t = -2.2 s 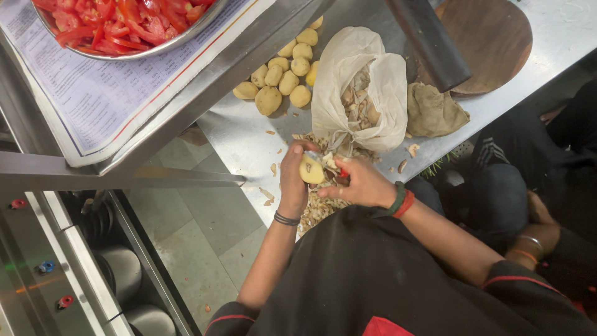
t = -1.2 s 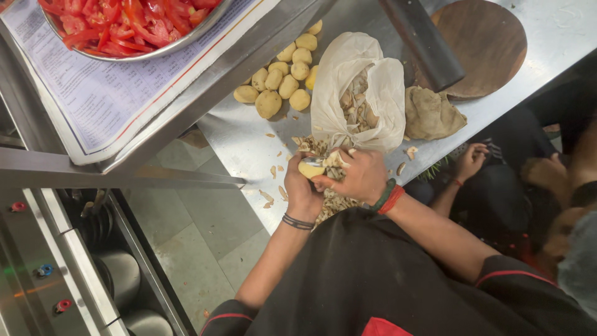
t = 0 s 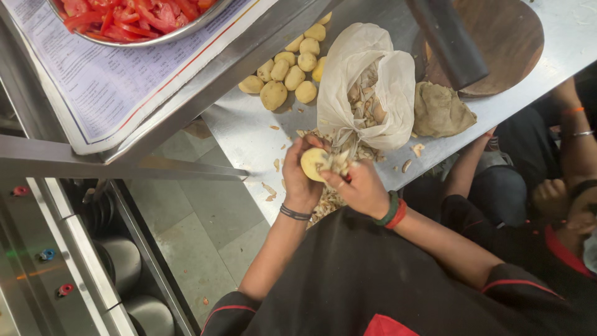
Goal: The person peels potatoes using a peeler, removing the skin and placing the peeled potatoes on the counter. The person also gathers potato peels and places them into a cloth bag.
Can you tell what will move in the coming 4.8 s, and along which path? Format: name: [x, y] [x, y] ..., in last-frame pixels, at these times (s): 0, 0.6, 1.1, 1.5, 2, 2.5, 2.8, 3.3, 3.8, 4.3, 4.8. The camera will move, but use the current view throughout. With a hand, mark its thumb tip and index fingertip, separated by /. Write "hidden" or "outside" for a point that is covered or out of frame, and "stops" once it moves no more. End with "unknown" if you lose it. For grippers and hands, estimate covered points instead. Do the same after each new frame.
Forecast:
peeled potato with a dark spot: [314, 163] [315, 170] [291, 153] [289, 157] [294, 161] [305, 156] [303, 156] [309, 153] [306, 154] [294, 152] [302, 154]
red-handled peeler: [340, 166] [331, 164] [336, 165] [331, 176] [329, 176] [336, 168] [335, 172] [340, 166] [351, 196] [324, 165] [327, 164]
left hand: [296, 139]/[314, 148] [307, 149]/[310, 150] [275, 136]/[286, 136] [271, 140]/[281, 143] [279, 152]/[290, 144] [289, 132]/[316, 140] [296, 156]/[307, 133] [289, 129]/[318, 144] [301, 163]/[303, 137] [272, 136]/[298, 140] [295, 138]/[305, 142]
right hand: [325, 175]/[325, 169] [314, 186]/[336, 154] [337, 174]/[337, 183] [337, 179]/[349, 191] [332, 187]/[333, 197] [339, 179]/[343, 185] [335, 181]/[339, 192] [348, 176]/[352, 169] [335, 175]/[346, 196] [334, 168]/[343, 176] [345, 179]/[350, 170]

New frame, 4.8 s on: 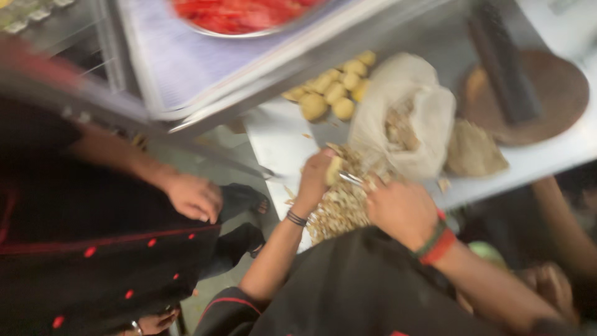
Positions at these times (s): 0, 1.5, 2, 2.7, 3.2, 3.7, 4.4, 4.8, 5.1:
red-handled peeler: [356, 182] [332, 193] [338, 189] [341, 191] [334, 185] [338, 183] [341, 172] [342, 180] [370, 192]
left hand: [329, 153]/[338, 159] [327, 160]/[340, 174] [328, 155]/[338, 170] [326, 153]/[341, 168] [330, 158]/[340, 170] [321, 162]/[334, 165] [307, 155]/[326, 157] [323, 158]/[336, 173] [325, 154]/[335, 167]
right hand: [372, 199]/[378, 191] [360, 196]/[379, 206] [366, 195]/[388, 205] [368, 192]/[376, 194] [364, 188]/[377, 199] [354, 191]/[359, 195] [356, 182]/[357, 185] [349, 191]/[353, 193] [367, 180]/[357, 189]

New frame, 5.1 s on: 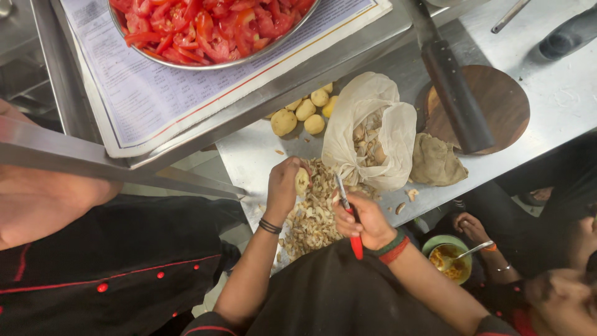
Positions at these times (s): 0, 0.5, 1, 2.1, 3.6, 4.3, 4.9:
peeled potato with a dark spot: [301, 181] [322, 198] [321, 199] [321, 107] stops
red-handled peeler: [349, 213] [333, 187] [336, 191] [297, 207] [136, 68] stops
white bag: [369, 133] [369, 133] [369, 133] [369, 133] [378, 144] [399, 142] [420, 75]
left hand: [298, 162]/[308, 174] [321, 180]/[325, 182] [329, 179]/[326, 185] [301, 213]/[303, 196] [175, 155]/[148, 138] [388, 164]/[392, 136] [382, 48]/[389, 49]
right hand: [341, 190]/[332, 200] [332, 197]/[334, 188] [335, 204]/[340, 202] [321, 208]/[318, 202] [367, 206]/[385, 172] [386, 176]/[385, 169] [415, 176]/[437, 158]

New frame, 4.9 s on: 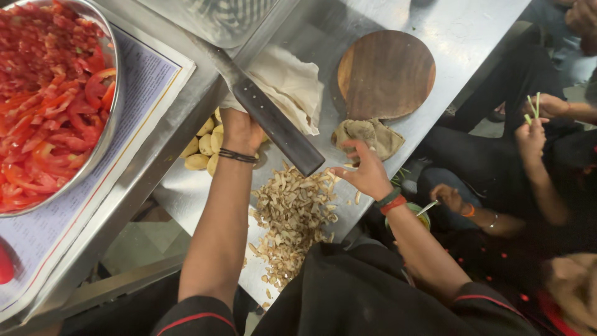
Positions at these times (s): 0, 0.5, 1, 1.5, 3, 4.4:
white bag: [280, 89] [282, 76] [226, 145] stops
khaki cloth rag: [369, 138] [349, 145] [277, 197] [257, 181] stops
pile of potato peels: [293, 215] [293, 215] [293, 215] [283, 226] [268, 217] [283, 234]
left hand: [235, 82]/[243, 78] [273, 78]/[264, 68] [234, 266]/[206, 261] [257, 281]/[215, 279] [260, 242]/[226, 205] [243, 206]/[226, 182]
right hand: [333, 172]/[345, 145] [352, 155]/[354, 131] [296, 205]/[294, 179] [250, 186]/[249, 165] [279, 246]/[261, 203] [255, 206]/[255, 188]

